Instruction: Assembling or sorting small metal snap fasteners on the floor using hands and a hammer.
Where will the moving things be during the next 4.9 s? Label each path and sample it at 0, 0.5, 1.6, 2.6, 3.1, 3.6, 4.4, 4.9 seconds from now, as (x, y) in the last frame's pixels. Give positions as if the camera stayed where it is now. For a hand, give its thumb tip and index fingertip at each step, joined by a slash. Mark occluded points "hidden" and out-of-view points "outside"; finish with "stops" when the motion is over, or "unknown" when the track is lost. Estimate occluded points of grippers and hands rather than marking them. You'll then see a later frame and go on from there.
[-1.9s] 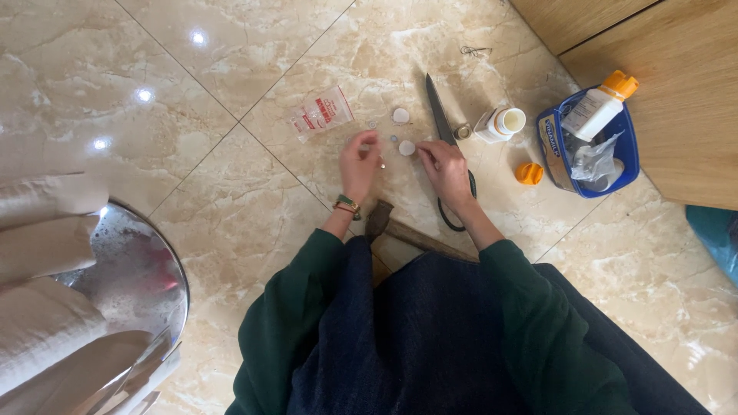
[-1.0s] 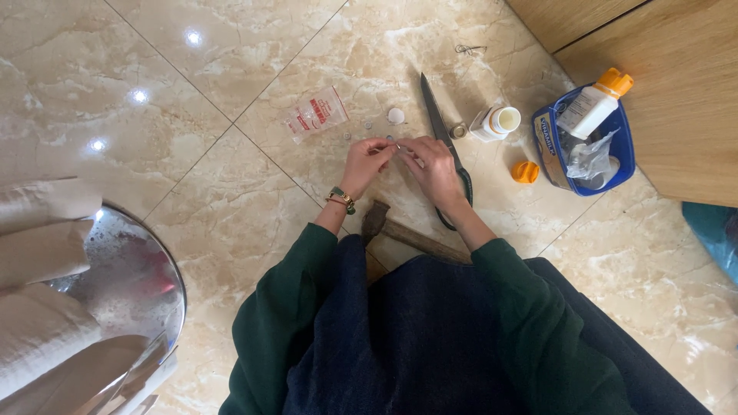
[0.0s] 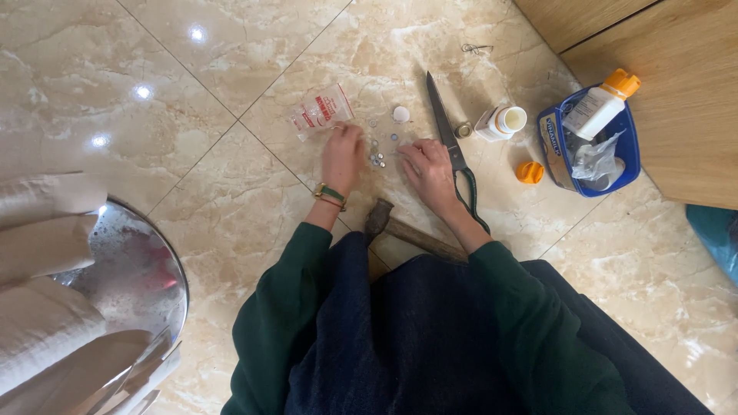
left hand: (361, 144)/(362, 135) (399, 152)/(395, 152) (400, 150)/(399, 144) (403, 152)/(401, 145) (402, 153)/(402, 146) (402, 153)/(401, 146) (406, 159)/(403, 143) (400, 163)/(397, 140)
right hand: (403, 158)/(398, 148) (405, 156)/(403, 146) (404, 151)/(407, 140) (419, 146)/(422, 139) (408, 149)/(410, 142) (408, 150)/(408, 143) (403, 150)/(406, 148) (414, 136)/(418, 132)

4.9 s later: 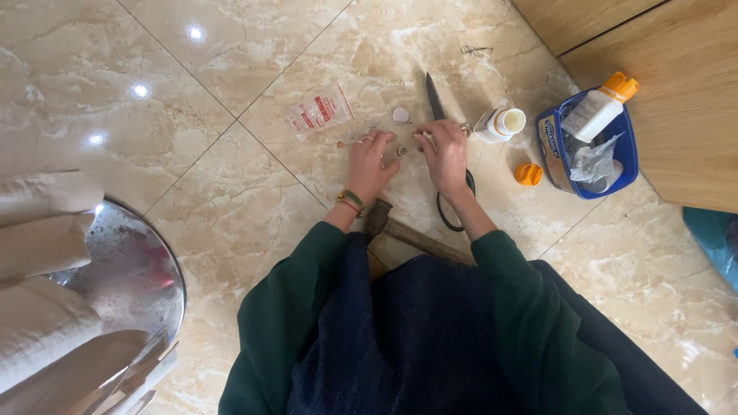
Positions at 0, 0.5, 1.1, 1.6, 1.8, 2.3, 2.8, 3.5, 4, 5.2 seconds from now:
left hand: (399, 162)/(397, 139) (374, 150)/(373, 145) (373, 153)/(373, 144) (373, 152)/(373, 145) (371, 149)/(371, 143) (381, 152)/(384, 146) (395, 144)/(392, 146) (402, 149)/(403, 146) (404, 148)/(399, 141) (403, 159)/(407, 146)
right hand: (414, 135)/(418, 131) (428, 143)/(424, 139) (420, 154)/(422, 142) (405, 152)/(400, 145) (402, 153)/(399, 144) (413, 161)/(411, 146) (411, 158)/(410, 147) (408, 150)/(406, 147) (410, 148)/(413, 147) (404, 150)/(412, 156)

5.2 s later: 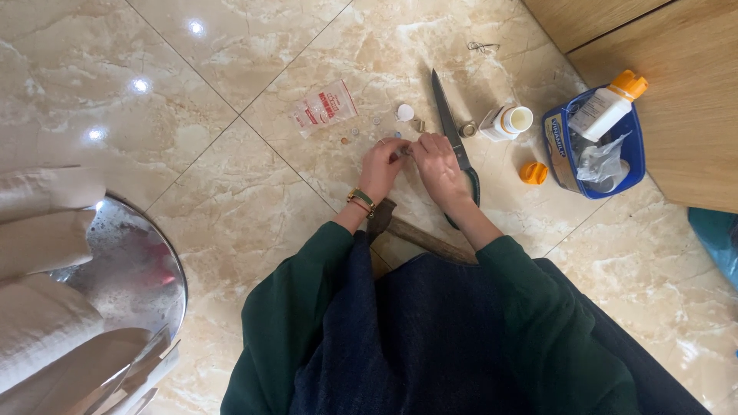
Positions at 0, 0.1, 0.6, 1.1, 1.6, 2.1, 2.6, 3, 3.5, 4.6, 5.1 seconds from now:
wooden-handled hammer: (417, 237) (417, 237) (417, 237) (417, 237) (417, 237) (413, 234) (419, 239) (455, 204) (456, 192) (424, 235) (423, 233)
small brass punch: (420, 126) (420, 126) (420, 126) (421, 138) (406, 149) (406, 149) (405, 153) stops
right hand: (407, 149)/(415, 155) (408, 150)/(416, 155) (423, 142)/(421, 136) (417, 138)/(418, 134) (408, 150)/(409, 147) (389, 203)/(398, 202) (399, 226)/(406, 215) (422, 165)/(434, 168) (415, 157)/(431, 154) (394, 217)/(406, 201) (412, 154)/(415, 145)

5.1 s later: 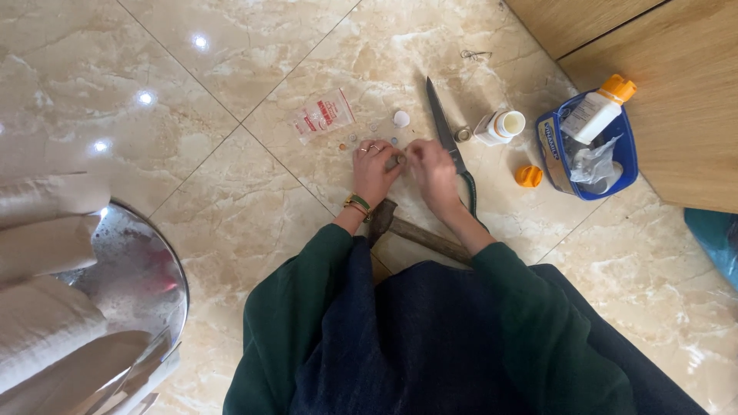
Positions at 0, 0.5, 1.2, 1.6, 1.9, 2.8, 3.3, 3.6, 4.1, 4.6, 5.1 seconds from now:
hollow brass die: (393, 161) (400, 161) (407, 165) (415, 154) (416, 156) (414, 166) (398, 167) (367, 170) (314, 149) (316, 150) (298, 147)
small brass punch: (401, 159) (405, 156) (415, 156) (421, 156) (423, 155) (426, 168) (420, 156) hidden hidden hidden (431, 150)
left hand: (406, 167)/(402, 157) (399, 151)/(404, 156) (385, 147)/(385, 141) (410, 153)/(412, 146) (427, 165)/(419, 148) (406, 153)/(416, 163) (407, 172)/(401, 165) (381, 171)/(372, 164) (326, 145)/(319, 143) (327, 147)/(318, 144) (302, 147)/(299, 142)
right hand: (408, 156)/(411, 147) (409, 163)/(416, 143) (405, 168)/(405, 166) (426, 155)/(422, 146) (428, 155)/(422, 148) (410, 170)/(417, 156) (426, 169)/(429, 155) (408, 166)/(409, 153) (400, 156)/(397, 151) (429, 153)/(427, 145) (446, 154)/(446, 136)

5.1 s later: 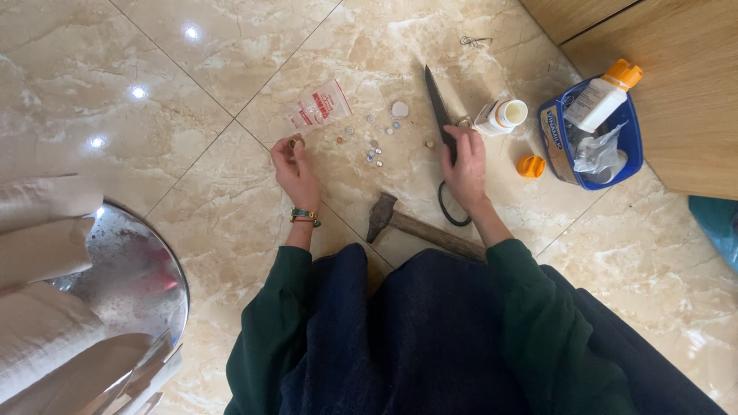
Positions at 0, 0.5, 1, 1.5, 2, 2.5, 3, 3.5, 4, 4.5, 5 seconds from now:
clear plastic bag with red print: (317, 107) (317, 107) (317, 107) (322, 103) (237, 100) (233, 130) stops
hollow brass die: (293, 142) (312, 150) (391, 162) (406, 159) stops
left hand: (298, 142)/(294, 137) (324, 146)/(313, 137) (401, 169)/(399, 153) (328, 126)/(318, 90) (248, 116)/(246, 113) (244, 141)/(211, 148) (283, 147)/(254, 141) (392, 194)/(388, 181) (399, 208)/(379, 206) (351, 169)/(347, 158) (371, 172)/(371, 162)
right hand: (445, 146)/(444, 128) (431, 151)/(430, 137) (425, 156)/(421, 147) (436, 150)/(439, 134) (470, 139)/(470, 126) (424, 157)/(422, 148) (424, 158)/(424, 150) (413, 137)/(406, 118) (439, 145)/(435, 129) (425, 154)/(425, 144) (431, 146)/(431, 141)

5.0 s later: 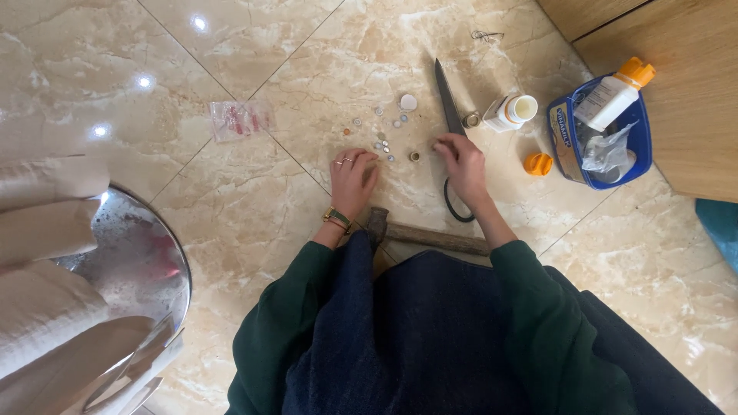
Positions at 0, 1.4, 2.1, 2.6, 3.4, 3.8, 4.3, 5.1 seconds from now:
wooden-handled hammer: (417, 235) (417, 235) (417, 235) (417, 235) (417, 235) (417, 235) (425, 258) (421, 222)
clear plastic bag with red print: (241, 120) (241, 120) (241, 120) (242, 122) (275, 110) stops
open white plastic bottle: (510, 113) (510, 113) (510, 113) (510, 113) (555, 96) (513, 97) stops
white fabric disc: (407, 103) (414, 82) stops
left hand: (377, 169)/(378, 159) (345, 141)/(341, 129) (371, 151)/(365, 134) (278, 135)/(265, 127) (418, 243)/(416, 220) (417, 250)/(424, 242) (427, 275)/(431, 265) (408, 227)/(424, 211)
right hand: (438, 144)/(439, 139) (421, 106)/(408, 90) (419, 140)/(413, 129) (436, 144)/(432, 135) (528, 102)/(557, 89) (502, 112)/(530, 90) (463, 125)/(473, 108) (438, 140)/(441, 120)

